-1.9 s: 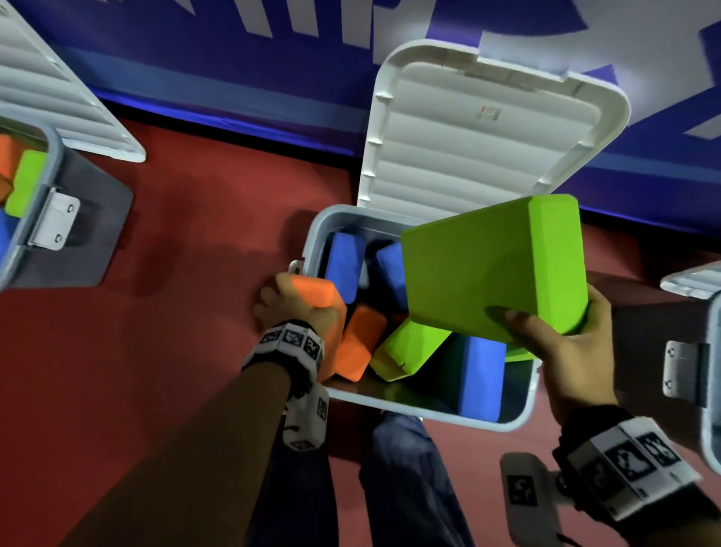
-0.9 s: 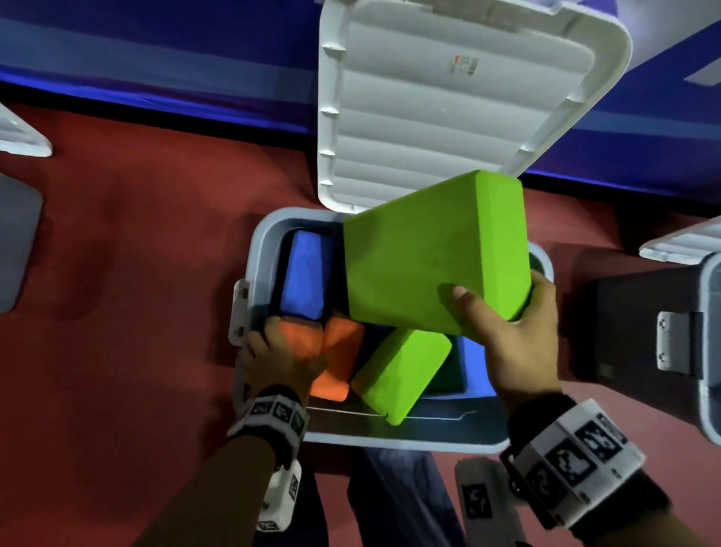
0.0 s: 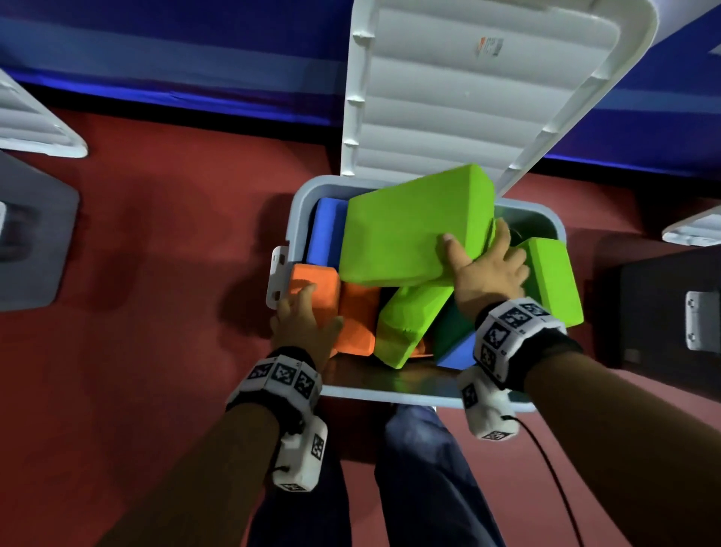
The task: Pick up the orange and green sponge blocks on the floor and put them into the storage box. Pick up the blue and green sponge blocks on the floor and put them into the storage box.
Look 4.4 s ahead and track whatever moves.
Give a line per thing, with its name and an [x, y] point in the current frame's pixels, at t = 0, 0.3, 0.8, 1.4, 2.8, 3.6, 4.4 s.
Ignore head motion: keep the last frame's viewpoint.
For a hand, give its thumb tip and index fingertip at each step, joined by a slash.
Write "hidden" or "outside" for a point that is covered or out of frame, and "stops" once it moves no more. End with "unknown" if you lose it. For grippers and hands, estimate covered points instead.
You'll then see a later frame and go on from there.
orange sponge block: [315, 295] [318, 295] [317, 321] stops
left hand: [343, 316]/[310, 286] [335, 306]/[310, 275] [325, 278]/[302, 240] [454, 487]/[461, 498] unknown
right hand: [450, 233]/[504, 222] [464, 250]/[496, 242] [489, 334]/[479, 335] outside unknown

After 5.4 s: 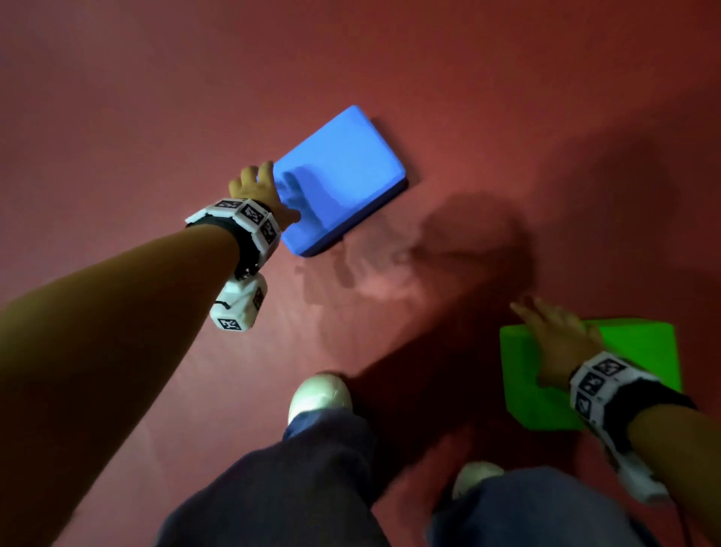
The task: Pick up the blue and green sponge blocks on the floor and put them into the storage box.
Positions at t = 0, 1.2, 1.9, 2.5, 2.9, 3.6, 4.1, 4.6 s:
blue sponge block: [338, 180] [599, 298] hidden hidden hidden hidden hidden hidden
green sponge block: [591, 372] outside hidden hidden hidden hidden hidden hidden
left hand: [298, 218]/[268, 166] [683, 436]/[479, 274] unknown
right hand: [539, 371]/[512, 300] outside unknown

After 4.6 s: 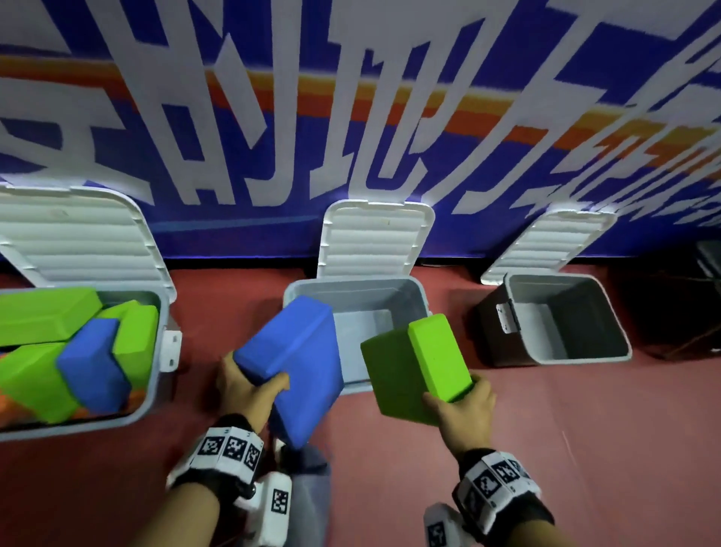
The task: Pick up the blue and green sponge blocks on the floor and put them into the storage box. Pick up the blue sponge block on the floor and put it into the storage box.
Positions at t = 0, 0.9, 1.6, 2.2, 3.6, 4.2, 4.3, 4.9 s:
blue sponge block: [293, 367] [319, 305] [305, 310] [303, 315] [309, 311] [311, 314] [311, 314] hidden
green sponge block: [415, 369] [371, 328] [334, 338] [325, 343] [333, 313] stops
left hand: [286, 381]/[252, 354] [331, 322]/[302, 316] [312, 327]/[297, 321] [299, 340]/[298, 333] [314, 326]/[302, 308] [303, 323]/[296, 314] [314, 341]/[306, 332] [428, 316]/[427, 310]
right hand: [427, 398]/[463, 376] [376, 343]/[393, 334] [330, 358]/[350, 348] [327, 364]/[343, 347] [338, 325]/[352, 319] [324, 333]/[326, 334] [333, 336]/[334, 336] [457, 363]/[462, 365]

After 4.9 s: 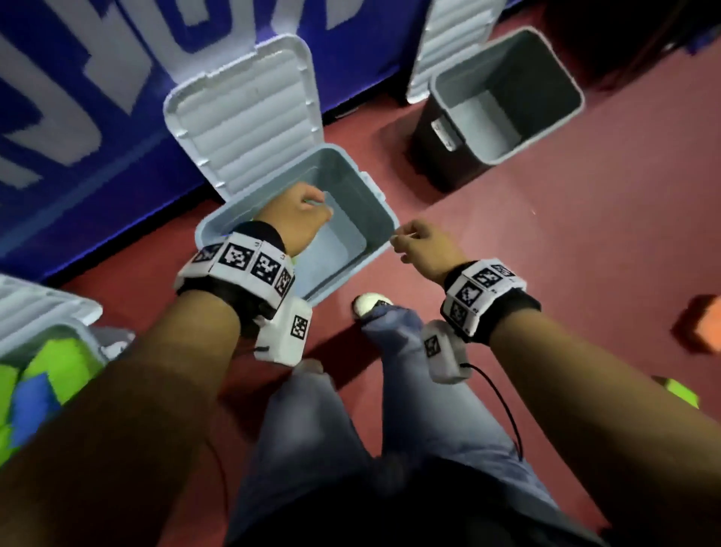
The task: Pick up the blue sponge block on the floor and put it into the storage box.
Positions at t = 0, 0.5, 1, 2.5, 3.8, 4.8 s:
left hand: [328, 209]/[327, 200] [635, 404]/[621, 380] outside outside outside outside
right hand: [390, 241]/[394, 242] [652, 450]/[645, 450] outside outside outside outside

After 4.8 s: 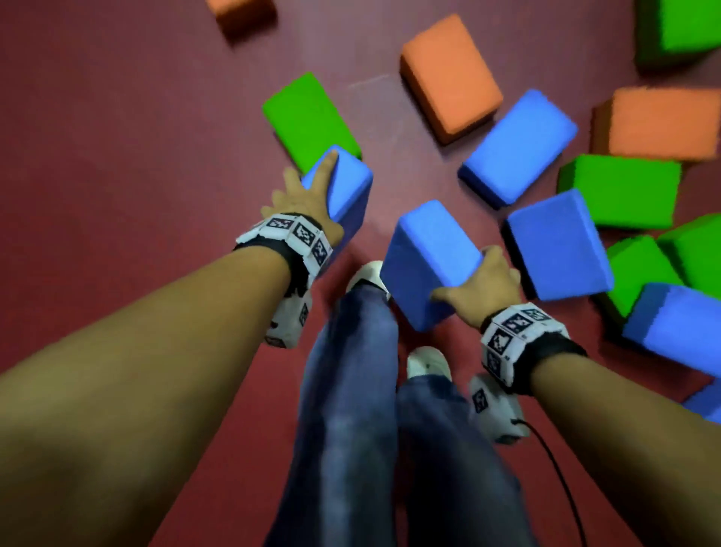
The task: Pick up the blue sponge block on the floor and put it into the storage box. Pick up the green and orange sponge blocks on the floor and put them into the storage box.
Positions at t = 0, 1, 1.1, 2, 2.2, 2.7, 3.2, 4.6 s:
blue sponge block: [338, 201] hidden outside outside outside outside outside outside
blue sponge block: [431, 262] outside outside outside outside outside outside outside

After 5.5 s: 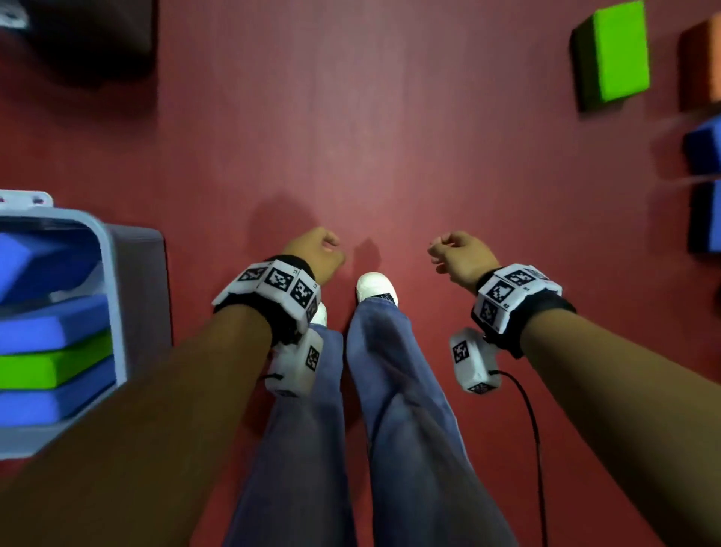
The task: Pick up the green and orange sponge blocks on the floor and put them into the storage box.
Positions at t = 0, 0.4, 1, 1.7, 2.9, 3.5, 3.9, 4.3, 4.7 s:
green sponge block: [612, 54] [612, 54] [612, 54] [612, 54] [612, 60] [638, 61] outside outside hidden
orange sponge block: [703, 62] [703, 62] [703, 62] [703, 62] [700, 67] [703, 49] outside outside hidden
left hand: [341, 251]/[339, 243] [504, 159]/[501, 142] outside outside [615, 50]/[599, 11] [652, 55]/[626, 25] outside unknown
right hand: [428, 249]/[431, 255] [571, 241]/[567, 249] outside outside [720, 45]/outside outside outside outside unknown

